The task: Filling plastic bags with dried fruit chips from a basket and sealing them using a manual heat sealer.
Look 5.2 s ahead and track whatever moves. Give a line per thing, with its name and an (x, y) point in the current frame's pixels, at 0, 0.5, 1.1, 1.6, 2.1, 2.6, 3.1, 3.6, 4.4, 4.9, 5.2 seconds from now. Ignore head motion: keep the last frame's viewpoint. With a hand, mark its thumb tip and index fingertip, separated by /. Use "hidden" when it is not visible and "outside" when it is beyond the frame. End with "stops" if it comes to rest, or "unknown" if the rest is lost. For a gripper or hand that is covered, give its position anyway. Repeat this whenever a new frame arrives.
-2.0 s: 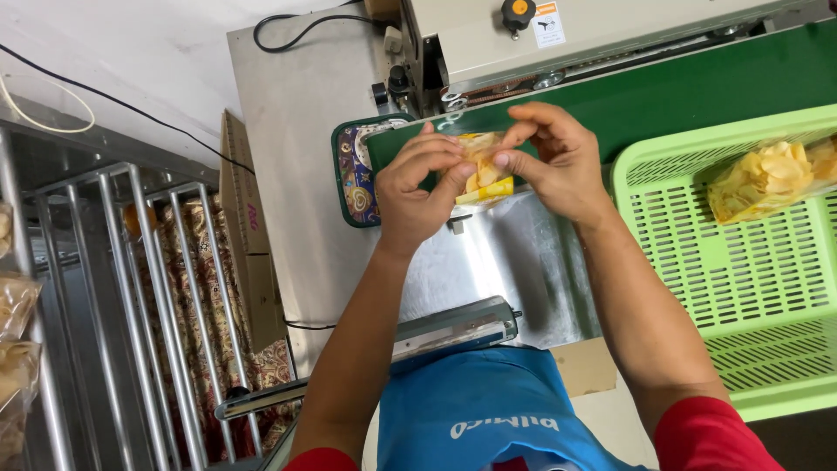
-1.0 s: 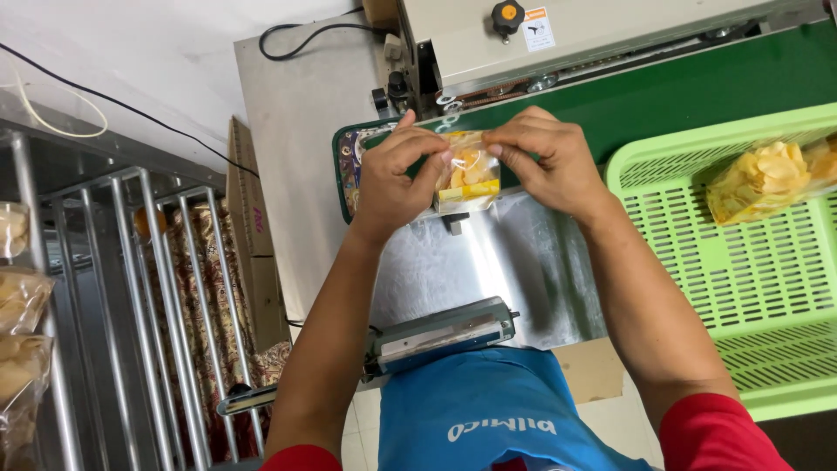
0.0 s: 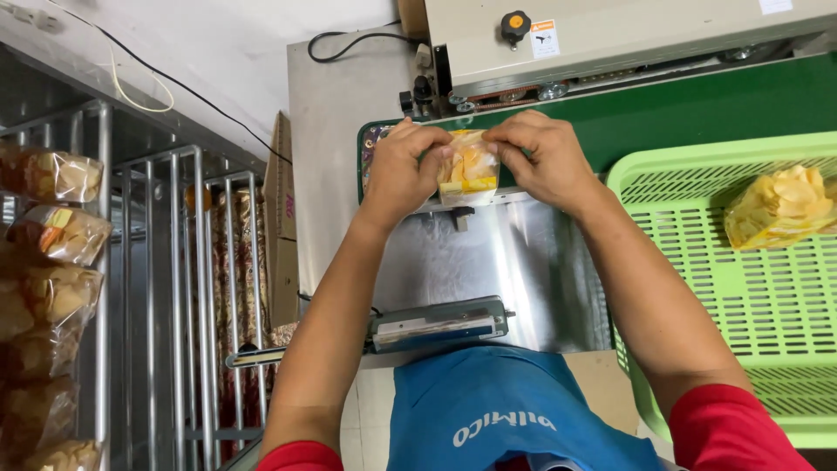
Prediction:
clear bag of fruit chips with yellow label: (468, 165) (466, 185) (410, 245) (404, 281) (398, 289) (395, 290) (401, 283) (396, 284) (396, 280) (398, 274) (399, 273)
blue-grey manual heat sealer with lever arm: (432, 324) (432, 324) (432, 324) (432, 324) (432, 324) (432, 324) (432, 324) (432, 324) (300, 333) (427, 319) (436, 306)
left hand: (452, 148)/(452, 142) (449, 172)/(449, 174) (406, 271)/(403, 273) (399, 322)/(401, 319) (396, 341)/(396, 340) (395, 362)/(389, 345) (414, 361)/(407, 338) (424, 360)/(412, 332) (416, 358)/(412, 340) (424, 356)/(416, 329) (427, 355)/(419, 329)
right hand: (491, 143)/(485, 144) (488, 171)/(479, 169) (431, 268)/(428, 272) (429, 323)/(421, 324) (423, 339)/(418, 335) (421, 343)/(420, 337) (433, 342)/(430, 338) (399, 290)/(404, 246) (302, 365)/(277, 350) (463, 330)/(457, 321) (475, 313)/(469, 313)

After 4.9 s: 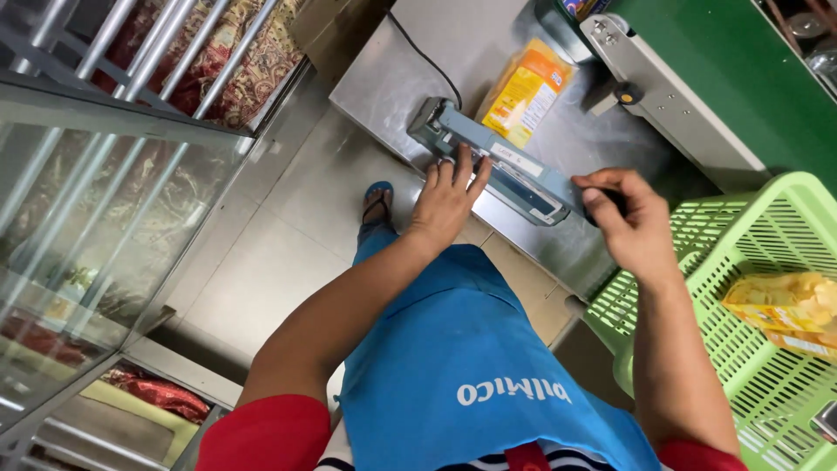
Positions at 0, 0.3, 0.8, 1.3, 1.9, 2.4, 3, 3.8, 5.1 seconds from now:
blue-grey manual heat sealer with lever arm: (504, 161) (500, 161) (497, 162) (496, 161) (496, 159) (498, 158) (502, 153) (410, 78) (497, 127)
left hand: (465, 190)/(488, 160) (464, 192)/(486, 163) (462, 193)/(485, 164) (464, 192)/(485, 161) (468, 191)/(485, 160) (468, 195)/(486, 160) (466, 189)/(487, 160) (445, 188)/(464, 176) (545, 96)/(527, 65)
right hand: (588, 192)/(588, 180) (571, 191)/(561, 186) (572, 189)/(557, 183) (571, 190)/(558, 186) (571, 191)/(558, 186) (572, 189)/(560, 188) (585, 188)/(591, 178) (423, 82)/(419, 58) (510, 168)/(504, 155)

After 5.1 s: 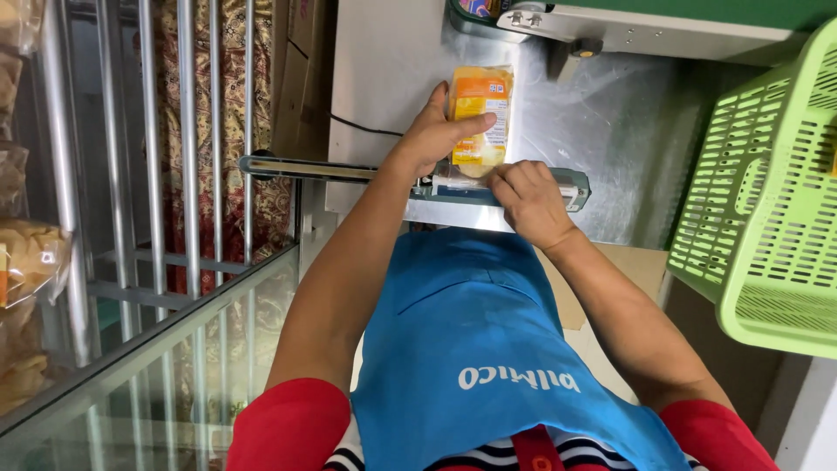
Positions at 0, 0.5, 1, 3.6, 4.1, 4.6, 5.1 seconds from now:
clear bag of fruit chips with yellow label: (480, 118) (462, 64) outside hidden hidden hidden hidden
clear bag of fruit chips with yellow label: (833, 157) (833, 157) (833, 157) hidden hidden outside outside
left hand: (493, 120)/(465, 90) (473, 66)/(448, 35) (474, 12)/outside outside unknown
right hand: (502, 185)/(490, 180) (523, 147)/(518, 133) (530, 139)/(542, 83) unknown

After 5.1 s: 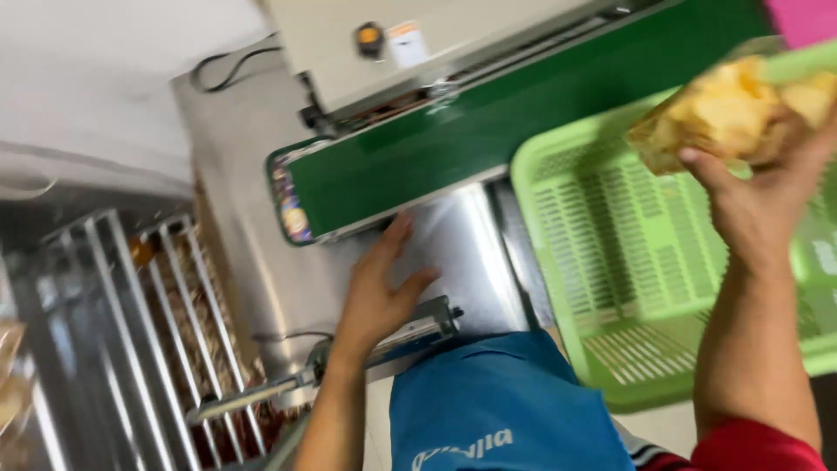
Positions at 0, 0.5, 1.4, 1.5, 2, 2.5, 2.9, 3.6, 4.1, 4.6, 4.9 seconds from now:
clear bag of fruit chips with yellow label: (713, 115) (379, 172) (341, 176) (337, 180) (334, 185) (327, 182) (329, 183) (330, 191) (350, 195) (355, 189) (350, 188)
left hand: (435, 271)/(409, 215) (405, 212)/(333, 164) (391, 223)/(286, 148) (394, 221)/(298, 152) (368, 224)/(286, 168) (345, 206)/(315, 187) (330, 198)/(320, 195) (334, 214)/(335, 213) (340, 194)/(331, 190) (349, 189)/(333, 184) (337, 187)/(330, 181)
right hand: (679, 150)/(805, 97) (389, 220)/(408, 120) (360, 227)/(351, 140) (362, 221)/(351, 146) (360, 218)/(355, 153) (354, 205)/(343, 176) (352, 190)/(349, 181) (362, 205)/(359, 198) (359, 188)/(354, 156) (370, 186)/(360, 141) (361, 177)/(354, 165)

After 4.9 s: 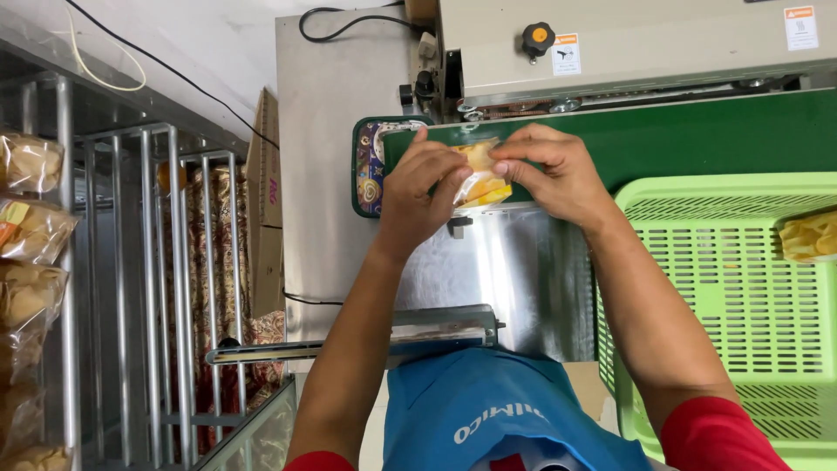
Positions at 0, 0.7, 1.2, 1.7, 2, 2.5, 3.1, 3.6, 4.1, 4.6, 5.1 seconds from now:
clear bag of fruit chips with yellow label: (481, 174) (482, 176) (487, 184) (459, 302) (430, 290) (412, 291) (392, 289) (387, 296) (383, 296) (377, 297) (383, 293)
left hand: (473, 169)/(468, 162) (470, 174)/(465, 162) (476, 179)/(463, 176) (447, 273)/(439, 265) (422, 285)/(420, 281) (408, 308)/(408, 305) (386, 334)/(389, 331) (383, 353)/(385, 350) (387, 368)/(389, 351) (389, 368)/(394, 342) (392, 365)/(393, 343)
right hand: (492, 166)/(490, 153) (497, 160)/(495, 161) (506, 173)/(505, 175) (476, 270)/(472, 272) (443, 291)/(438, 292) (440, 312)/(428, 312) (413, 337)/(405, 334) (408, 346)/(403, 342) (408, 351)/(406, 348) (380, 309)/(380, 281) (398, 340)/(411, 326)

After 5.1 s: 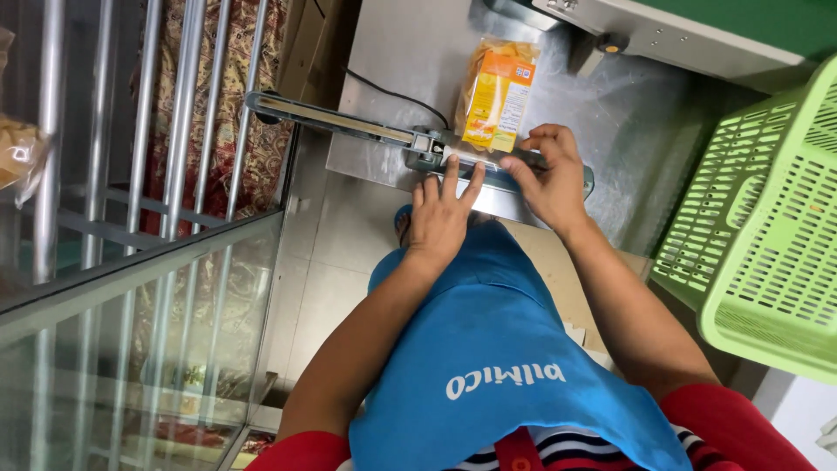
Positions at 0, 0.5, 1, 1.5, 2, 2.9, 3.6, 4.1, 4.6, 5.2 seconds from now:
clear bag of fruit chips with yellow label: (497, 97) (497, 96) (504, 78) (505, 68) (500, 94) stops
blue-grey manual heat sealer with lever arm: (494, 169) (494, 169) (494, 169) (445, 115) (514, 163) (506, 167) (504, 168) (500, 167) (501, 162) (476, 159)
left hand: (459, 196)/(480, 166) (460, 196)/(481, 166) (477, 210)/(486, 176) (461, 202)/(483, 174) (459, 203)/(485, 169) (468, 203)/(486, 170) (462, 201)/(486, 170) (461, 200)/(485, 169) (460, 202)/(483, 168) (460, 203)/(469, 180)
right hand: (501, 157)/(521, 147) (495, 162)/(501, 162) (436, 146)/(450, 121) (452, 167)/(444, 109) (589, 163)/(581, 174) (588, 160)/(571, 157) (593, 158)/(576, 163) (595, 156)/(579, 165) (595, 157)/(586, 161) (328, 139)/(317, 94)

